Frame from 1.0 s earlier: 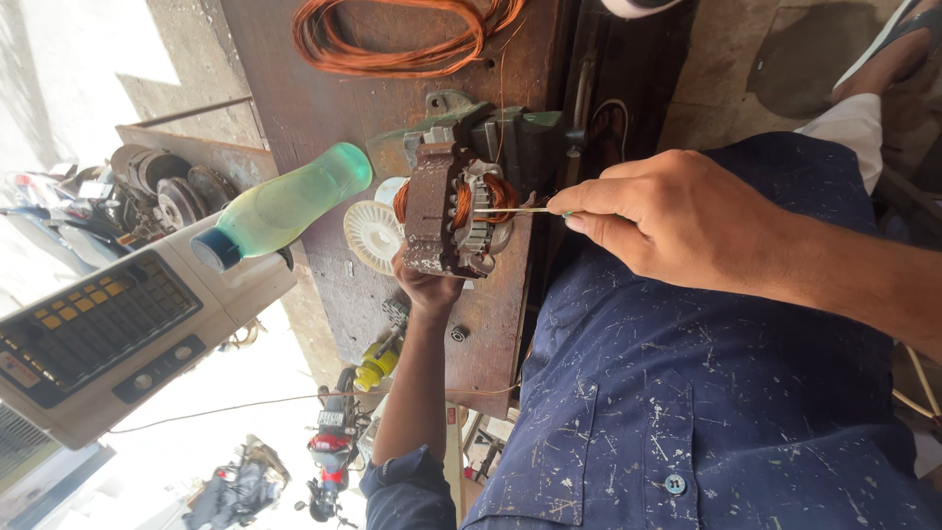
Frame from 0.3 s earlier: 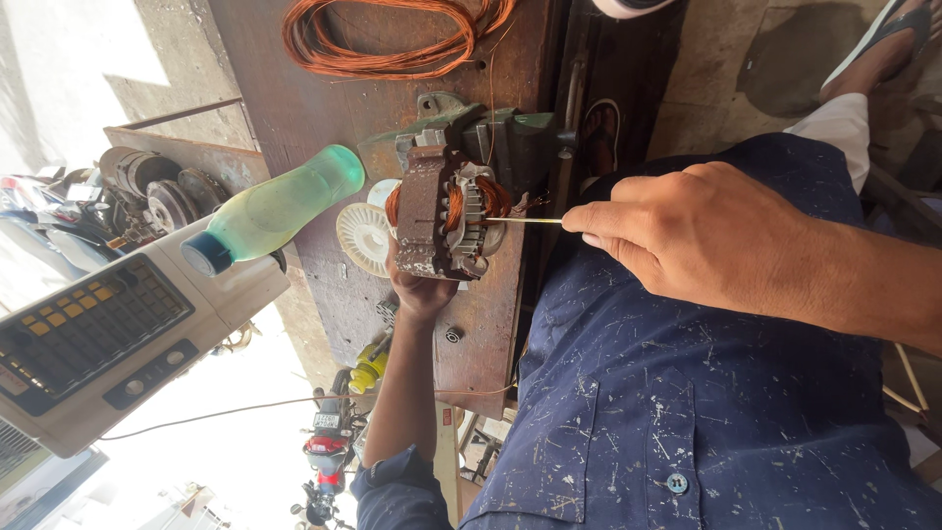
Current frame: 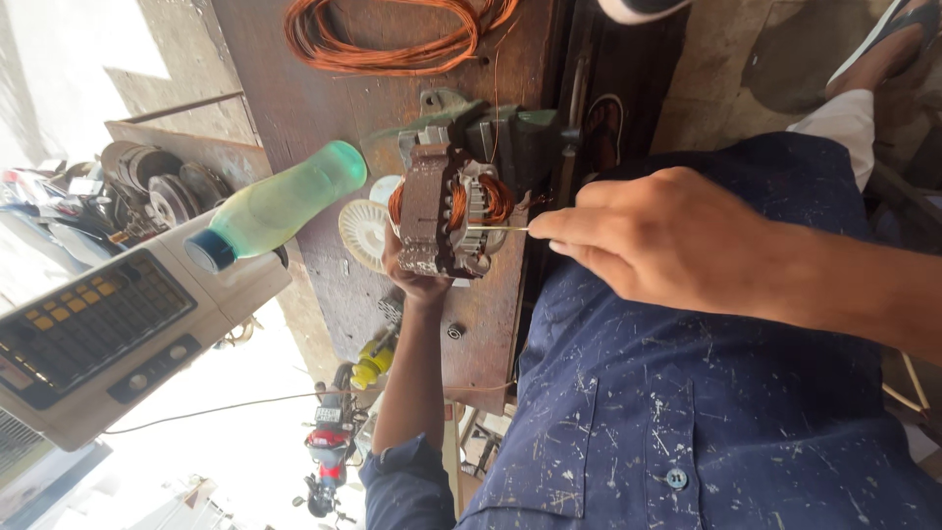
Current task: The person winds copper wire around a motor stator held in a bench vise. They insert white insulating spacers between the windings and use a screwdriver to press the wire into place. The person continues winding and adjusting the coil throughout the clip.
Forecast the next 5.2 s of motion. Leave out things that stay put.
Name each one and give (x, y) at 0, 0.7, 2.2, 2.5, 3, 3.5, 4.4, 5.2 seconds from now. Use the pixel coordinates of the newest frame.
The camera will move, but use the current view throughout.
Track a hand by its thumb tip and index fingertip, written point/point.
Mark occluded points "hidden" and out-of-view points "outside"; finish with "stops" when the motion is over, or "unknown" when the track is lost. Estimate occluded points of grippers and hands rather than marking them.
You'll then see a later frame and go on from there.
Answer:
green-handled screwdriver: (542, 230) (533, 219) outside outside outside hidden hidden hidden
left hand: (459, 260)/(443, 215) (451, 243)/(415, 229) (491, 233)/(477, 208) (500, 220)/(485, 197) (495, 220)/(487, 195) (499, 225)/(482, 192) (542, 267)/(456, 263) (447, 264)/(444, 259)
right hand: (559, 258)/(536, 233) (546, 240)/(525, 218) (639, 14)/outside outside (500, 200)/(510, 190) (529, 210)/(525, 198) (572, 230)/(555, 223) (558, 245)/(541, 238)

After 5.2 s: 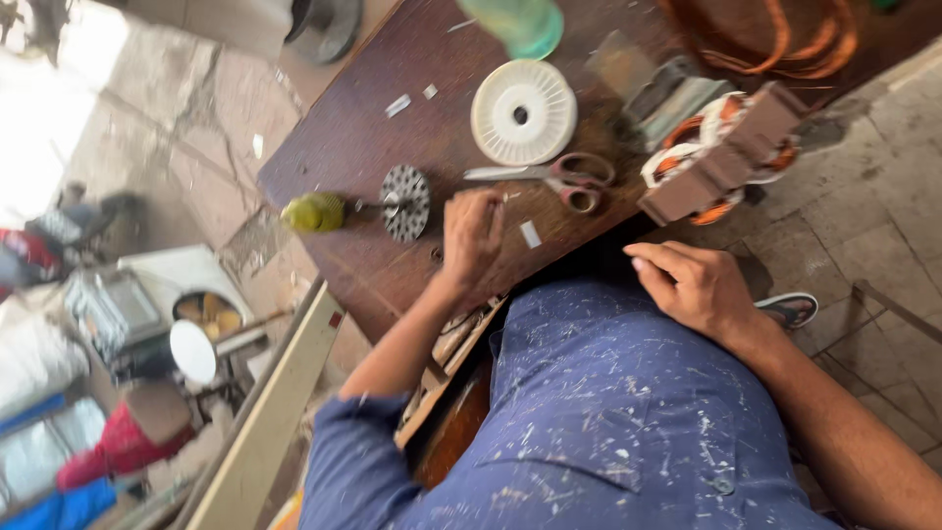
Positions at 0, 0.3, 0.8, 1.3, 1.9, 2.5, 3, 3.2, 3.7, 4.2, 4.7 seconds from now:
small white insulating spacer: (500, 199) (601, 256) (641, 248) (636, 258) (663, 280) (707, 202) (693, 205) (687, 206) (671, 203) stops
left hand: (502, 199)/(503, 193) (594, 266)/(592, 249) (588, 228)/(595, 216) (634, 267)/(643, 249) (654, 293)/(667, 268) (626, 238)/(638, 124) (606, 241)/(635, 185) (605, 242)/(634, 187) (603, 248)/(637, 182) stops
right hand: (636, 262)/(626, 246) (614, 262)/(609, 241) (672, 252)/(675, 246) (644, 282)/(655, 256) (672, 289)/(688, 272) (728, 218)/(736, 204) (694, 225)/(699, 204) (706, 220)/(711, 203) (692, 213)/(700, 205) (702, 215)/(712, 205) (691, 212)/(704, 210)

